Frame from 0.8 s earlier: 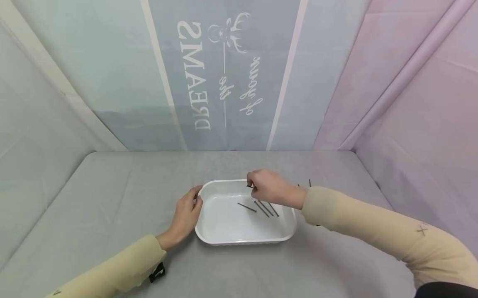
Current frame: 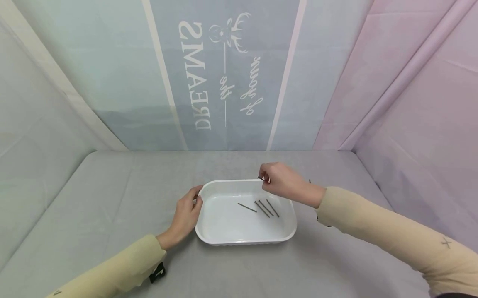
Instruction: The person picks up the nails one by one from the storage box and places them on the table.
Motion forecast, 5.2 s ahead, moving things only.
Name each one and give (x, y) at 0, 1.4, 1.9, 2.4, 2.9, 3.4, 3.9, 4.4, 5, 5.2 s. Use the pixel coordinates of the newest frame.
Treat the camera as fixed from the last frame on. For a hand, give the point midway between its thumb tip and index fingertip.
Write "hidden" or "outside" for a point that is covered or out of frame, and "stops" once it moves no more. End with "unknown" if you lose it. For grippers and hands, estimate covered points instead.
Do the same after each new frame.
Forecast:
dark metal nail: (264, 180) (291, 173) (299, 176) (306, 182) (308, 191) (311, 202) (310, 207) (310, 210) stops
right hand: (267, 182) (296, 175) (304, 177) (311, 183) (313, 192) (313, 198) (313, 206) (314, 209) (312, 196) (309, 193)

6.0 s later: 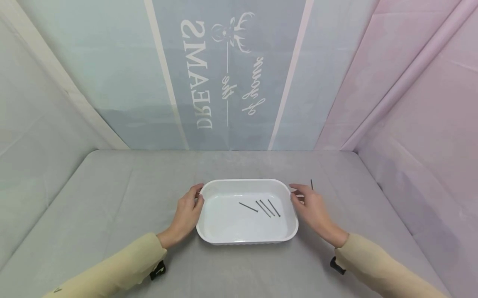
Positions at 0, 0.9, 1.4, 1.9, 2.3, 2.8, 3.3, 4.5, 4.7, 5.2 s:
left hand: (204, 191) (213, 189) (221, 189) (230, 187) (238, 186) (244, 189) (248, 193) (253, 208) stops

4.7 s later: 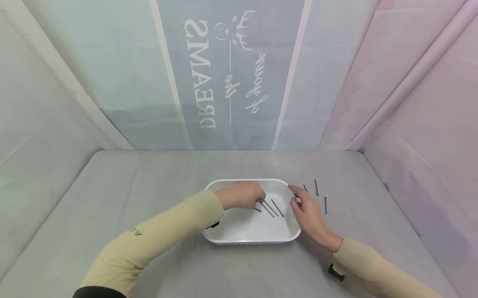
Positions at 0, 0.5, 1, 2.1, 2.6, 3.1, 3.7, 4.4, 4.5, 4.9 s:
dark metal nail: (254, 208) (254, 208) (261, 205) hidden (263, 201) (264, 201) (264, 199) (259, 193) (259, 192) (255, 190)
left hand: (261, 206) (262, 206) (265, 206) (264, 202) (266, 201) (266, 203) (263, 201) (258, 195) (257, 194) (253, 192)

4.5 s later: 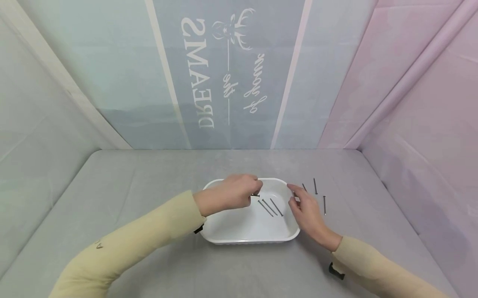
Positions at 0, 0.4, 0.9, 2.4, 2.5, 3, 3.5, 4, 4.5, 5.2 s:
dark metal nail: (254, 195) (250, 193) (247, 190) (223, 177) (220, 175) (209, 172) (199, 171) (192, 175) (190, 180) (189, 187)
left hand: (253, 197) (249, 194) (246, 192) (224, 180) (222, 179) (211, 175) (201, 173) (195, 173) (194, 178) (193, 185)

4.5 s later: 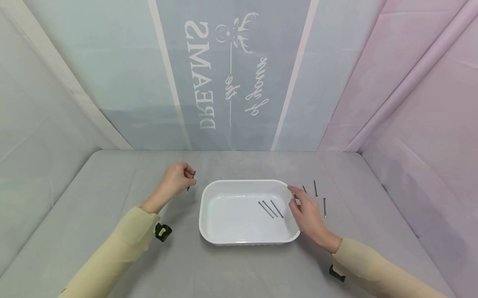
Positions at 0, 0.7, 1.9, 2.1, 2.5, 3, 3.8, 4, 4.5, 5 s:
dark metal nail: (191, 181) (190, 188) (190, 196) stops
left hand: (195, 179) (194, 186) (192, 196) (191, 197) (190, 198) (189, 197) (194, 186) (195, 184) (199, 180) (208, 176)

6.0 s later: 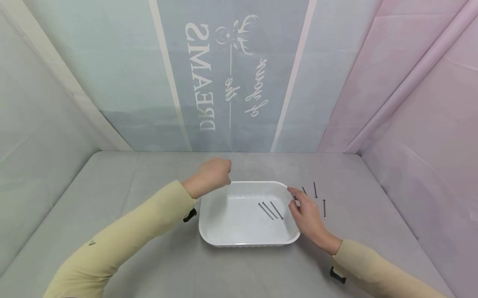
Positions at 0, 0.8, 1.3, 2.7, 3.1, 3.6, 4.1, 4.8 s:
left hand: (229, 180) (243, 181) (249, 181) (268, 198) (271, 206) (271, 213) stops

